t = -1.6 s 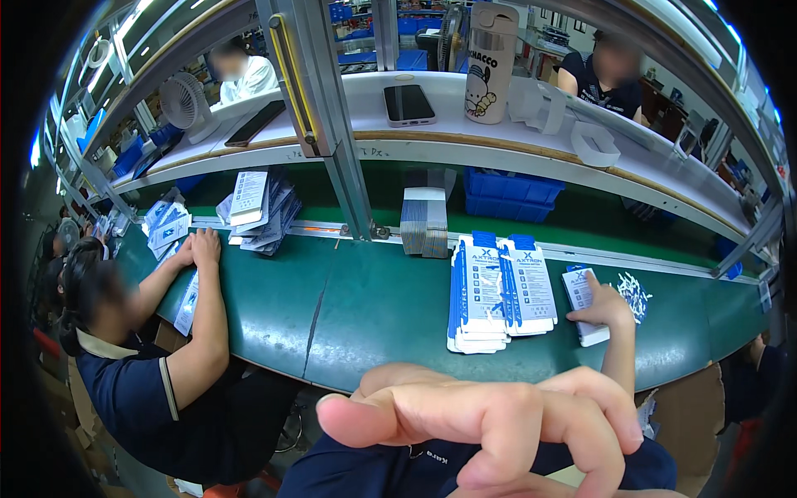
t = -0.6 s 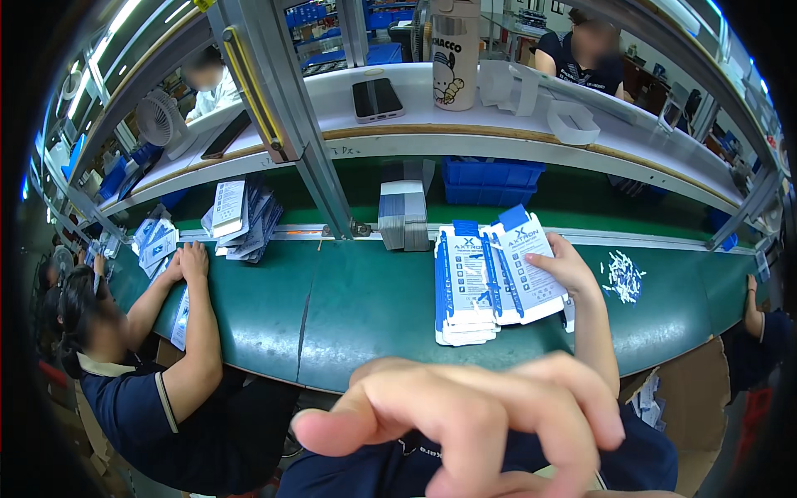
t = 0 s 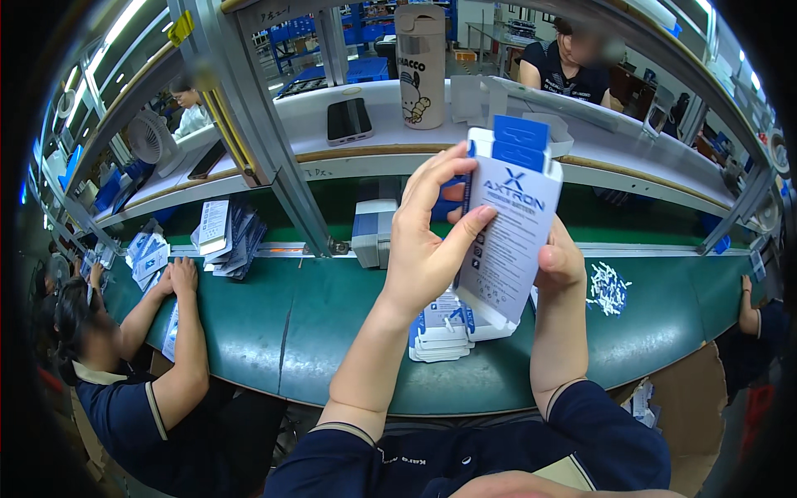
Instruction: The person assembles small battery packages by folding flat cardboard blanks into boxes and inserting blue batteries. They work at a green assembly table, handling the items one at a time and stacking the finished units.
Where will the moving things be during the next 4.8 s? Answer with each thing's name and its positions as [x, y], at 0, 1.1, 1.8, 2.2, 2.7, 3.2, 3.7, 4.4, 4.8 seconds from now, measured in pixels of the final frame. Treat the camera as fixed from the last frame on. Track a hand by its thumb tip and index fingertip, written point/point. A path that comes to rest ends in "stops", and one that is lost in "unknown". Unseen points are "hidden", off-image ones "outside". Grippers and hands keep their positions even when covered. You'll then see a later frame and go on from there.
blue and white Axtron battery box: [504, 234] [546, 197] [541, 213] [546, 209] [544, 202] [553, 206] [528, 211] [527, 206] [498, 230]
left hand: [486, 210]/[471, 165] [469, 209]/[467, 191] [475, 224]/[482, 209] [474, 223]/[481, 214] [463, 202]/[462, 207] [517, 236]/[498, 186] [498, 223]/[500, 227] [490, 217]/[485, 228] [460, 197]/[453, 223]
right hand: [537, 263]/[480, 177] [542, 221]/[522, 166] [525, 235]/[502, 185] [526, 228]/[503, 182] [527, 225]/[515, 169] [569, 270]/[524, 148] [559, 182]/[504, 150] [577, 211]/[490, 165] [515, 223]/[490, 213]

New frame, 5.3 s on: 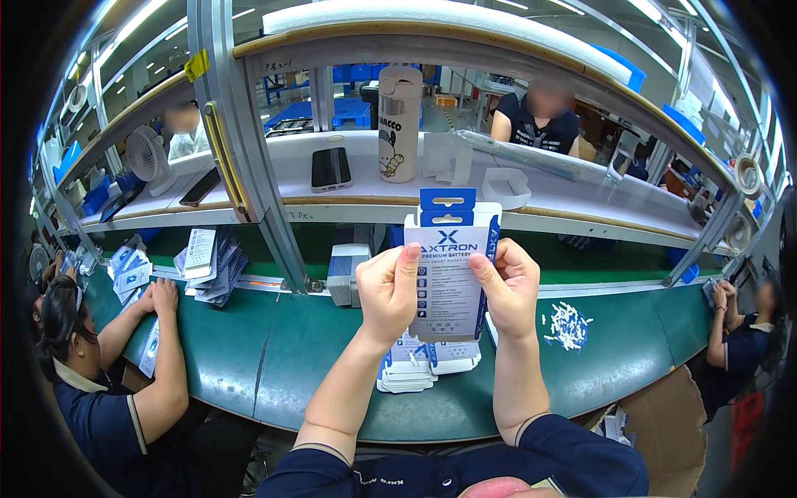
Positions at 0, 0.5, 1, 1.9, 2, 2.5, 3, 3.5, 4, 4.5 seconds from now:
blue and white Axtron battery box: [448, 274] [458, 269] [452, 270] [447, 275] [447, 271] [442, 258] [440, 259] [442, 265] [445, 274] [445, 280]
left hand: [420, 250]/[414, 274] [447, 252]/[424, 273] [448, 252]/[437, 239] [441, 256]/[444, 227] [441, 255]/[443, 226] [436, 254]/[439, 229] [431, 250]/[433, 228] [435, 253]/[433, 237] [439, 261]/[430, 259] [443, 263]/[431, 264]
right hand: [471, 258]/[475, 264] [477, 247]/[509, 214] [479, 249]/[488, 218] [457, 255]/[457, 232] [458, 254]/[457, 231] [454, 252]/[450, 235] [451, 253]/[451, 230] [455, 250]/[451, 239] [456, 258]/[457, 255] [452, 263]/[451, 259]

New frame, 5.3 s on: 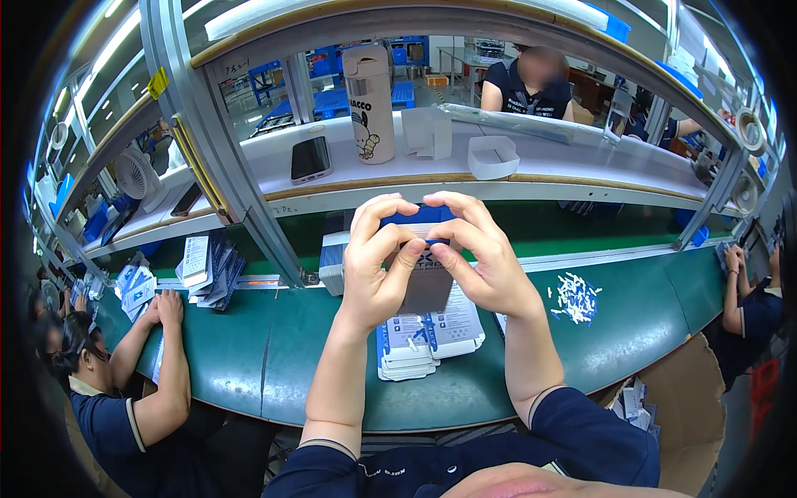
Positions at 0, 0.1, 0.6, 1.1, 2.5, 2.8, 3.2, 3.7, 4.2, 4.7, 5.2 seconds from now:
blue and white Axtron battery box: [426, 269] [423, 265] [423, 277] [439, 282] [438, 290] [434, 291] [446, 281] [448, 252] stops
left hand: [424, 242]/[416, 242] [424, 244]/[416, 245] [423, 258]/[412, 257] [428, 273]/[420, 264] [430, 274]/[417, 271] [431, 282]/[416, 275] [438, 266]/[430, 266] [448, 262]/[439, 244] [448, 270]/[442, 264] [449, 270]/[442, 263] [447, 269]/[438, 259]
right hand: [436, 252]/[433, 241] [430, 254]/[426, 242] [430, 268]/[426, 257] [441, 272]/[439, 256] [448, 279]/[447, 268] [448, 285]/[440, 275] [456, 269]/[450, 264] [458, 251]/[455, 244] [463, 267]/[460, 264] [460, 273]/[457, 265] [458, 271]/[453, 260]

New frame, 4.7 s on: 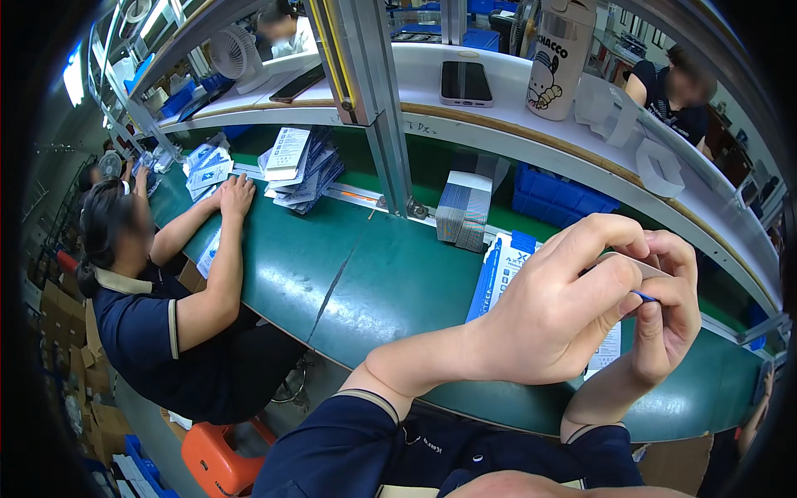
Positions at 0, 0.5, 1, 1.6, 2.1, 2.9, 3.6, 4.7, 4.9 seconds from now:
blue and white Axtron battery box: [633, 286] [636, 281] [613, 262] [631, 280] [631, 309] [610, 325] [610, 325] [605, 289] [591, 267]
left hand: [632, 297]/[632, 289] [629, 294]/[630, 281] [607, 255]/[600, 238] [616, 263]/[627, 205] [624, 298]/[617, 267] [594, 284]/[596, 243] [619, 354]/[593, 302] [597, 266]/[591, 248] [589, 236]/[577, 223]
right hand: [643, 308]/[631, 290] [638, 302]/[630, 282] [625, 287]/[654, 221] [675, 301]/[720, 242] [673, 312]/[679, 292] [675, 303]/[665, 278] [661, 387]/[667, 310] [621, 272]/[644, 247] [599, 252]/[624, 227]

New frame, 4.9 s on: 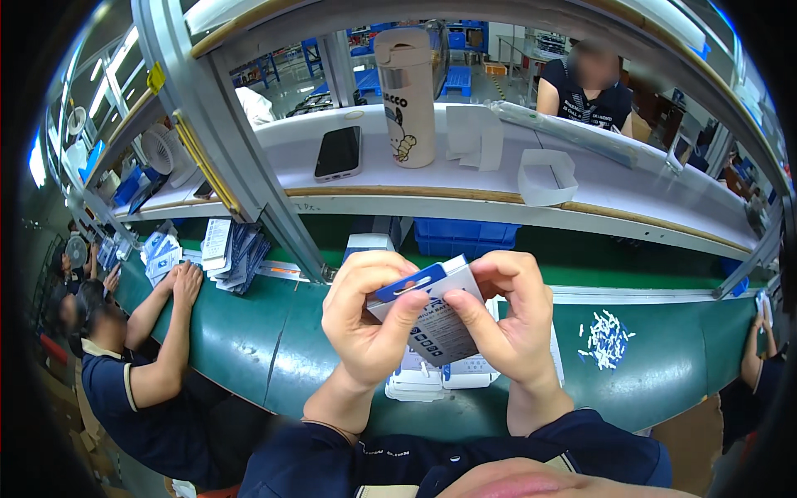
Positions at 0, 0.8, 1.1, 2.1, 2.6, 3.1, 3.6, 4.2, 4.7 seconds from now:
blue and white Axtron battery box: [433, 316] [429, 262] [443, 253] [438, 258] [439, 264] [434, 267] [426, 269] [430, 264] [424, 269]
left hand: [422, 289]/[407, 280] [371, 244]/[380, 250] [395, 242]/[402, 224] [404, 257]/[404, 236] [410, 265]/[402, 241] [414, 271]/[401, 249] [396, 272]/[385, 254] [391, 269]/[390, 239] [396, 270]/[392, 247]
right hand: [446, 298]/[471, 266] [438, 297]/[445, 210] [445, 298]/[470, 202] [433, 301]/[461, 206] [431, 304]/[456, 210] [425, 306]/[452, 214] [428, 300]/[451, 217] [434, 294]/[457, 218] [427, 296]/[449, 218]

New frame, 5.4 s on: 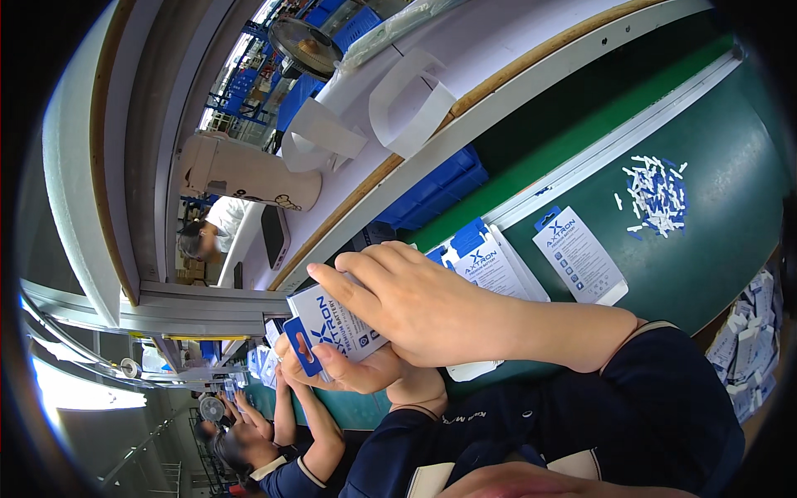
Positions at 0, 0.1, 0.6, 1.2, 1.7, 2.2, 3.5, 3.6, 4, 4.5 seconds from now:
blue and white Axtron battery box: [341, 321] [340, 321] [337, 323] [338, 325] [338, 328] [341, 325] [342, 320] [340, 322] [340, 325] [358, 309]
right hand: [379, 322]/[326, 266] [375, 323]/[327, 266] [367, 327]/[327, 268] [358, 332]/[327, 270] [356, 334]/[324, 273] [360, 330]/[325, 269] [366, 322]/[323, 263] [363, 323]/[321, 264] [361, 328]/[317, 269] [400, 311]/[320, 252]

